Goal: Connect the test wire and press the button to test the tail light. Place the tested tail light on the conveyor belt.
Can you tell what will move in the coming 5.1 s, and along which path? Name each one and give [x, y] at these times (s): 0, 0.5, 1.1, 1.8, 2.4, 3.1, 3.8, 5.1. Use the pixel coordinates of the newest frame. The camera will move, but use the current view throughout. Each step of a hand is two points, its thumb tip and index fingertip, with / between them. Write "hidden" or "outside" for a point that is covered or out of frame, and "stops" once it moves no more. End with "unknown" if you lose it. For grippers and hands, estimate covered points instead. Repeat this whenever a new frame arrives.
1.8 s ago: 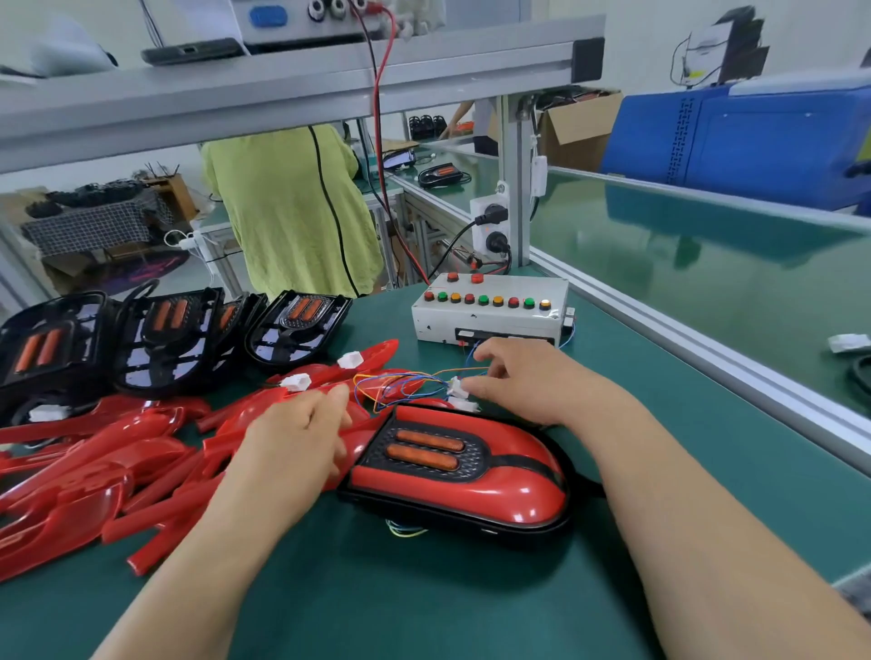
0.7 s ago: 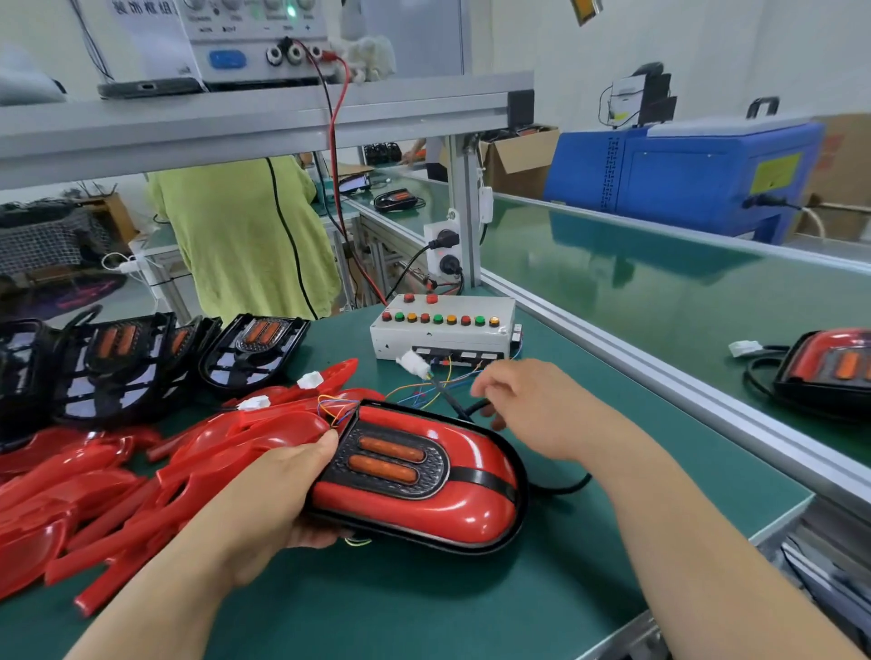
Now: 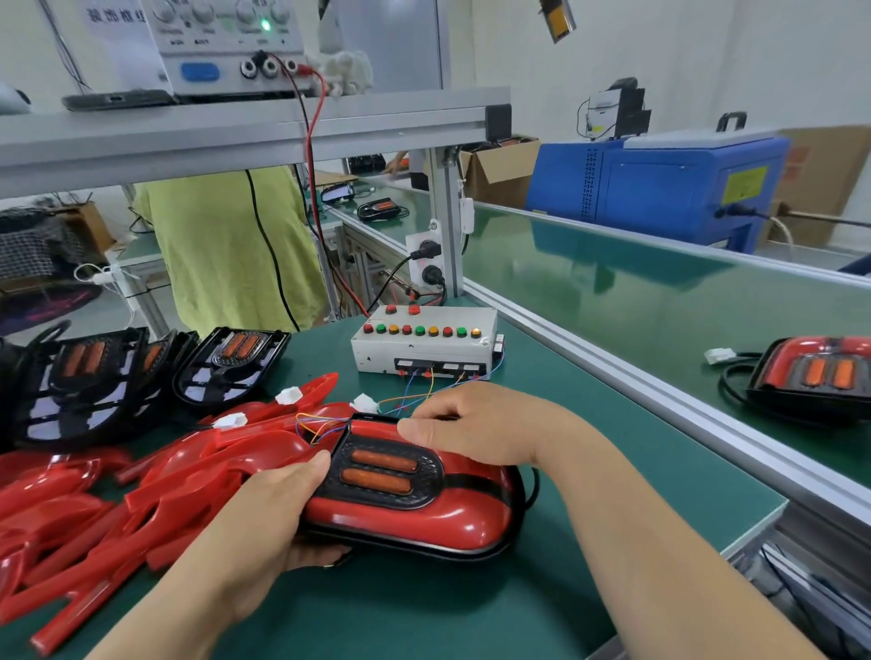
red and black tail light: [411, 486] [433, 480] [416, 498] [309, 398] [356, 391] [415, 358] [692, 307] outside
left hand: [329, 451]/[370, 473] [342, 449]/[372, 455] [341, 424]/[379, 405] [185, 389]/[272, 396] [242, 361]/[323, 395] [314, 333]/[372, 349] [611, 298]/[658, 272] outside
right hand: [392, 423]/[417, 441] [420, 411]/[405, 404] [375, 449]/[351, 421] [447, 307]/[411, 326] [357, 396]/[307, 382] [433, 352]/[389, 344] [802, 279]/[704, 284] outside

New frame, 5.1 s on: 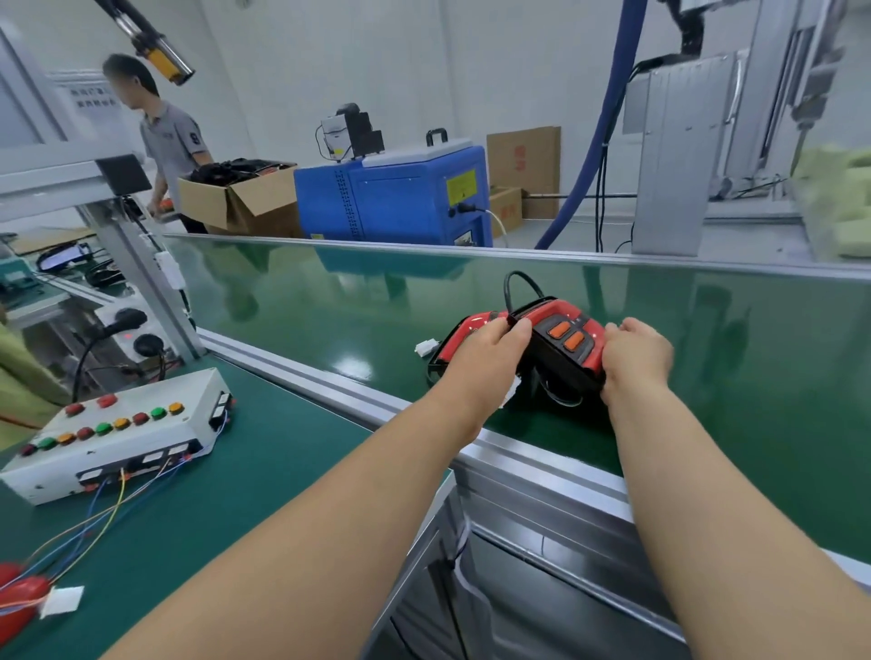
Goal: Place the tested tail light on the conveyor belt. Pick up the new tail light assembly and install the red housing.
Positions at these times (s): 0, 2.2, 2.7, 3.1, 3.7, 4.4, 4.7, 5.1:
left hand: [523, 318]/[543, 333] outside outside outside outside outside outside outside
right hand: [606, 332]/[615, 312] outside outside outside outside outside outside outside

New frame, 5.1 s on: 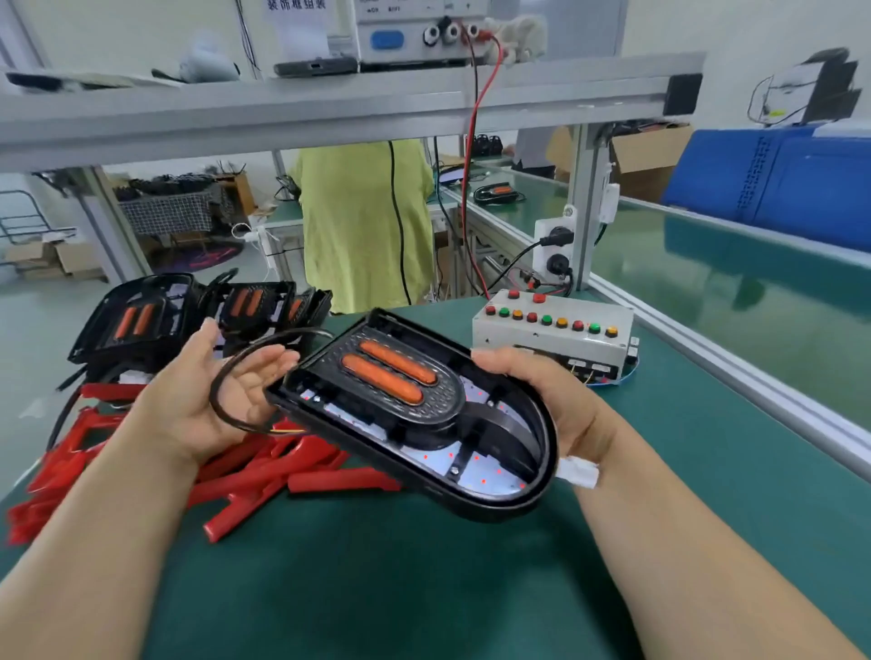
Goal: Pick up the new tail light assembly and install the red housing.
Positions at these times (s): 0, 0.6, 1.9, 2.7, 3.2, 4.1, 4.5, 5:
black tail light assembly with orange strips: [419, 411] [400, 536] [452, 529] [452, 485] [451, 460] [450, 460] [444, 472] [447, 469]
curved red housing piece: hidden hidden hidden [288, 431] [302, 405] [435, 468] [433, 509] [443, 582]
left hand: [218, 316]/[291, 349] [330, 386]/[354, 365] [281, 390]/[289, 401] [296, 458]/[286, 456] [297, 382]/[335, 366] [442, 435]/[457, 428] [451, 443]/[429, 438] [468, 553]/[450, 514]
right hand: [462, 362]/[413, 377] [419, 459]/[407, 500] [473, 448]/[475, 482] [460, 400]/[455, 426] [462, 381]/[455, 409] [452, 386]/[470, 428] [476, 488]/[434, 428] [471, 480]/[439, 425]

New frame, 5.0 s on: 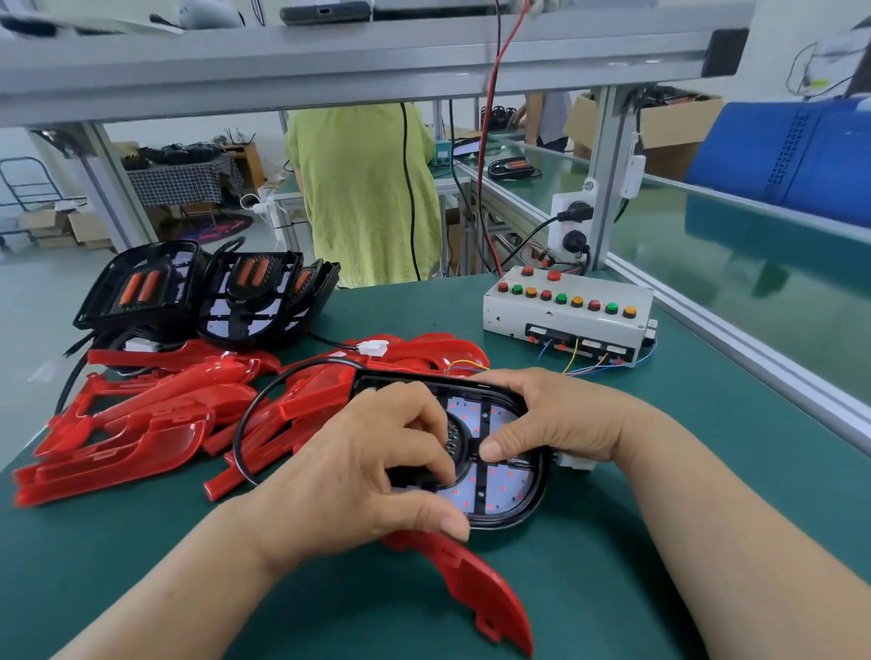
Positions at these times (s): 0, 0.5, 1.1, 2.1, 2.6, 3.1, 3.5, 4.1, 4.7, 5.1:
black tail light assembly with orange strips: [453, 446] [449, 447] [442, 446] [421, 381] [419, 374] [415, 367] [411, 366] [430, 359] stops
curved red housing piece: [446, 561] [469, 555] [481, 540] [472, 478] [402, 435] [434, 406] [425, 388] [440, 380] [447, 374] [447, 390]
left hand: [474, 533]/[455, 492] [463, 565]/[464, 516] [493, 564]/[500, 543] [464, 492]/[467, 493] [430, 416]/[447, 402] [454, 431]/[460, 381] [431, 408]/[424, 417] [415, 417]/[431, 373] [422, 418]/[445, 380] [412, 412]/[426, 369]
right hand: [478, 459]/[447, 402] [478, 459]/[447, 408] [505, 435]/[487, 410] [501, 323]/[465, 356] [504, 311]/[463, 340] [476, 324]/[454, 338] [453, 335]/[433, 337] [494, 308]/[454, 333] [515, 307]/[463, 327] [515, 308]/[470, 321]

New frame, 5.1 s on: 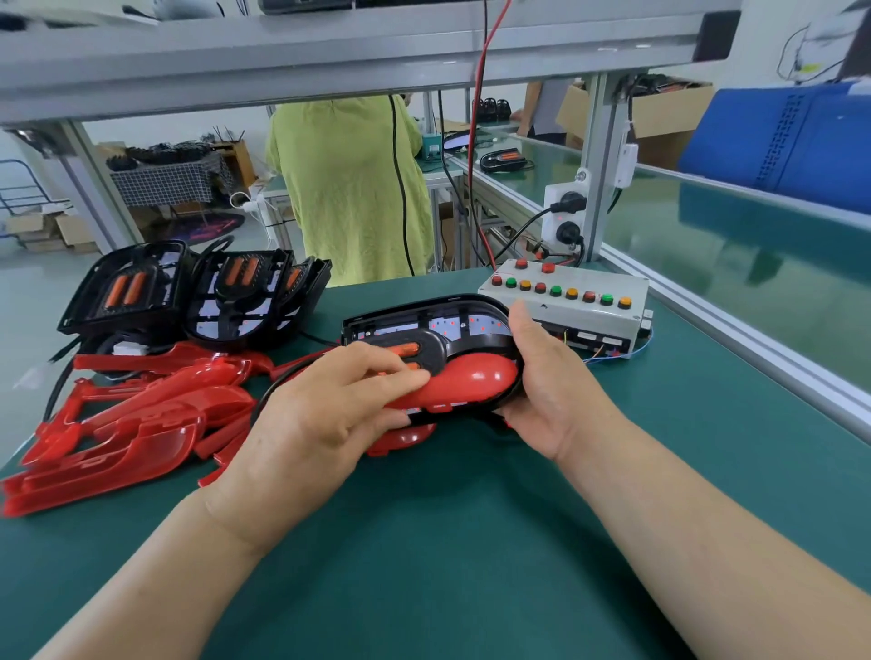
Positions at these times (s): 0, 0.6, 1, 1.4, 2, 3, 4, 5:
left hand: [406, 410]/[419, 366] [417, 429]/[446, 385] [407, 426]/[444, 384] [407, 426]/[444, 386] [408, 426]/[445, 386] [420, 425]/[446, 382] [413, 422]/[450, 377] [409, 423]/[448, 378]
right hand: [509, 302]/[463, 316] [502, 309]/[459, 328] [503, 307]/[464, 325] [501, 309]/[458, 326] [503, 312]/[457, 321] [457, 353]/[454, 318] [482, 316]/[447, 325] [496, 314]/[455, 321]

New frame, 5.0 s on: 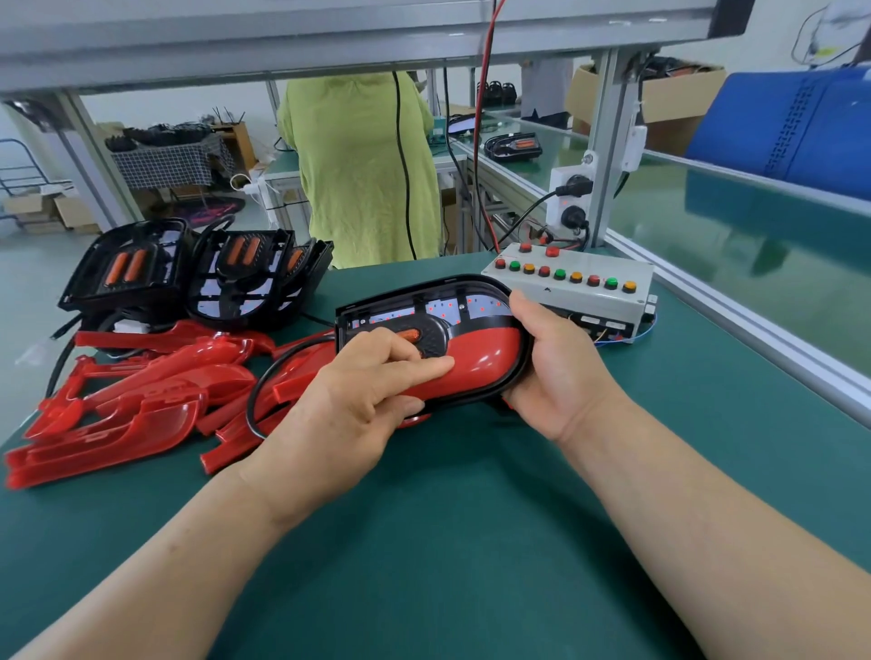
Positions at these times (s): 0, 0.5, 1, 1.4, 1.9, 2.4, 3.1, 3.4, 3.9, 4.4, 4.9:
black tail light assembly with orange strips: [433, 343] [427, 344] [429, 345] [430, 344] [428, 341] [443, 314] [441, 322] [442, 316] [428, 329] [451, 340] [444, 348]
curved red housing piece: [452, 372] [446, 371] [448, 372] [450, 376] [448, 374] [448, 350] [448, 360] [448, 353] [439, 367] [463, 368] [455, 375]
left hand: [411, 401]/[451, 357] [405, 399]/[445, 354] [406, 402]/[446, 356] [412, 406]/[449, 360] [409, 403]/[445, 358] [357, 340]/[389, 364] [372, 359]/[394, 366] [366, 348]/[388, 361] [357, 374]/[380, 381] [281, 311]/[296, 342] [172, 335]/[189, 336]
right hand: [500, 294]/[458, 301] [480, 295]/[451, 298] [503, 296]/[458, 303] [462, 342]/[456, 299] [458, 347]/[455, 295] [480, 320]/[471, 284] [476, 326]/[470, 283] [476, 318]/[467, 278] [482, 346]/[457, 280] [502, 330]/[475, 286] [493, 336]/[472, 285]

